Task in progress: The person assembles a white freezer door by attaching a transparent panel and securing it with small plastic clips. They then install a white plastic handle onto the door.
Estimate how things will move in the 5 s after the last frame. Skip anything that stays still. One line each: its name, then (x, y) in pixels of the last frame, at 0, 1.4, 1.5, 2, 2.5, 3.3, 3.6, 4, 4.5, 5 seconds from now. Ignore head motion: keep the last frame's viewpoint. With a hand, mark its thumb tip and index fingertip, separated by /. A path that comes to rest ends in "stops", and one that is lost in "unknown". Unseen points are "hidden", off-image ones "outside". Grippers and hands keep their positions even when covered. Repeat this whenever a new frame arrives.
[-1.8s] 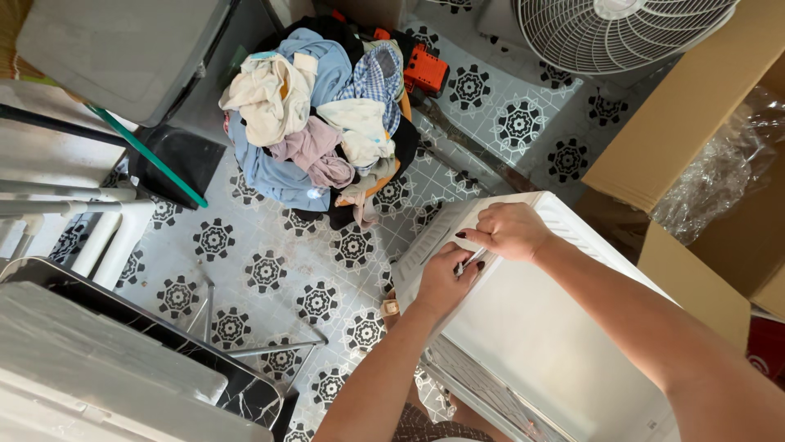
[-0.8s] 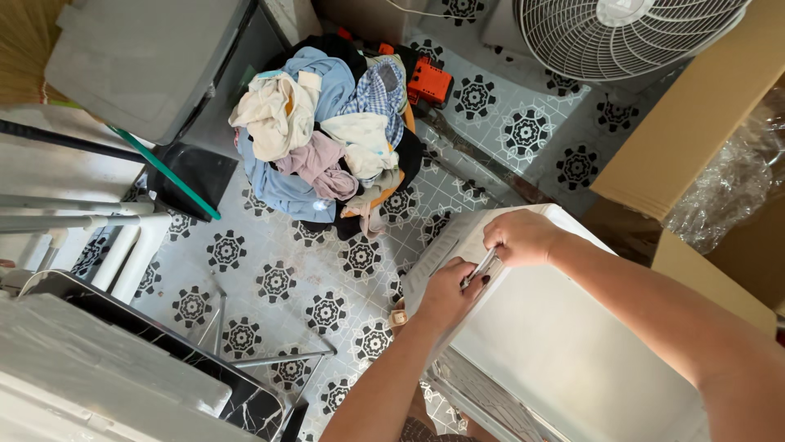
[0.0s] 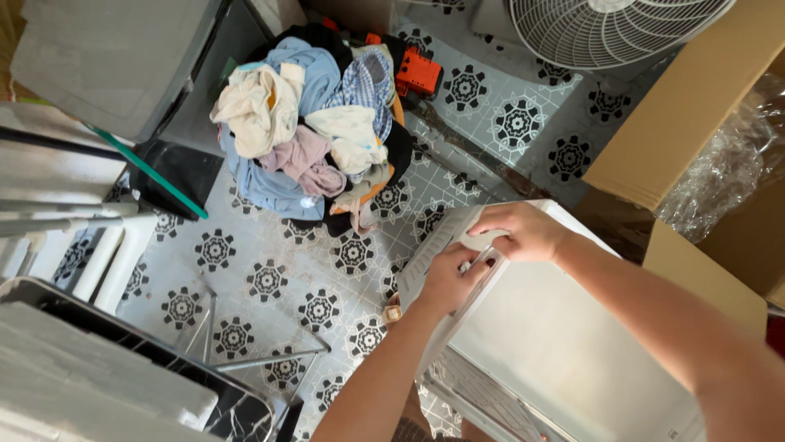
white plastic handle: (475, 260) (477, 257) (479, 257) (478, 258) (482, 261) (510, 282) (510, 282) hidden hidden hidden
white plastic handle: hidden hidden hidden hidden hidden (471, 311) (617, 394) outside outside outside
left hand: (487, 266)/(483, 258) (486, 261)/(479, 268) (485, 261)/(479, 270) (485, 255)/(477, 260) (485, 257)/(477, 262) (469, 260)/(479, 233) (609, 335)/(651, 315) outside outside outside
right hand: (503, 242)/(482, 238) (491, 260)/(484, 244) (489, 262)/(484, 244) (490, 256)/(483, 245) (491, 257)/(479, 245) (522, 287)/(515, 239) (604, 424)/(653, 374) outside outside outside

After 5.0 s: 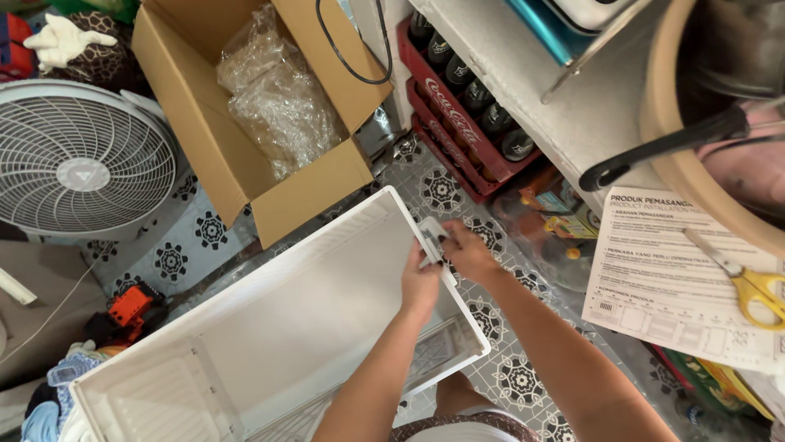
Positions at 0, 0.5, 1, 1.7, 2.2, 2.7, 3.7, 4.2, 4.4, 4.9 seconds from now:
white plastic handle: (433, 238) (440, 239) (442, 237) (449, 243) (448, 235) (447, 233) hidden hidden hidden hidden
large white plastic storage bin: (282, 344) (282, 344) (282, 344) (282, 344) (282, 344) (282, 344) (282, 344) (310, 391) (281, 441) (281, 441)
left hand: (436, 264)/(417, 234) (441, 261)/(422, 231) (443, 260)/(424, 231) (449, 261)/(432, 235) (446, 252)/(432, 233) (446, 253)/(433, 235) (432, 284)/(428, 268) outside outside outside
right hand: (446, 241)/(443, 226) (448, 245)/(441, 236) (451, 243)/(444, 232) (456, 247)/(447, 237) (456, 245)/(450, 239) (457, 249)/(451, 237) (449, 262)/(449, 238) (430, 266)/(439, 220) (387, 297)/(374, 251) outside

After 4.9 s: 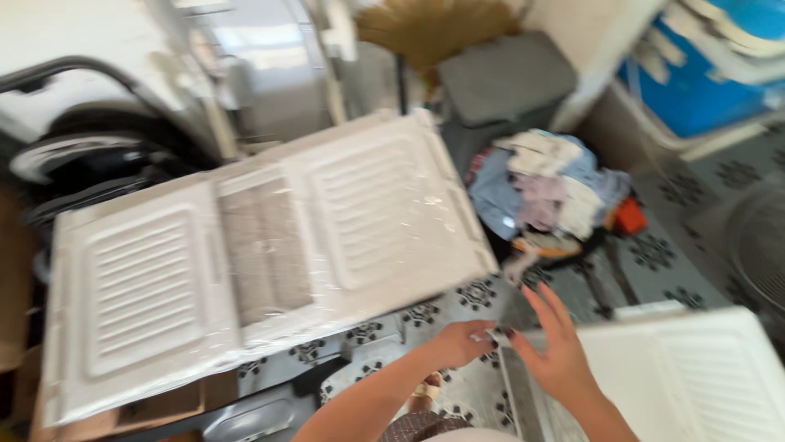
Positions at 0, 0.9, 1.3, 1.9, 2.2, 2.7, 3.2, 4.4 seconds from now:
yellow-handled scissors: outside outside outside outside outside outside (434, 386) (530, 254)
left hand: (489, 348)/(491, 326) outside outside outside outside outside (413, 333)/(430, 334) (490, 275)/(478, 235)
right hand: (523, 337)/(538, 296) outside outside outside outside outside (458, 407)/(437, 381) (523, 246)/(523, 263)

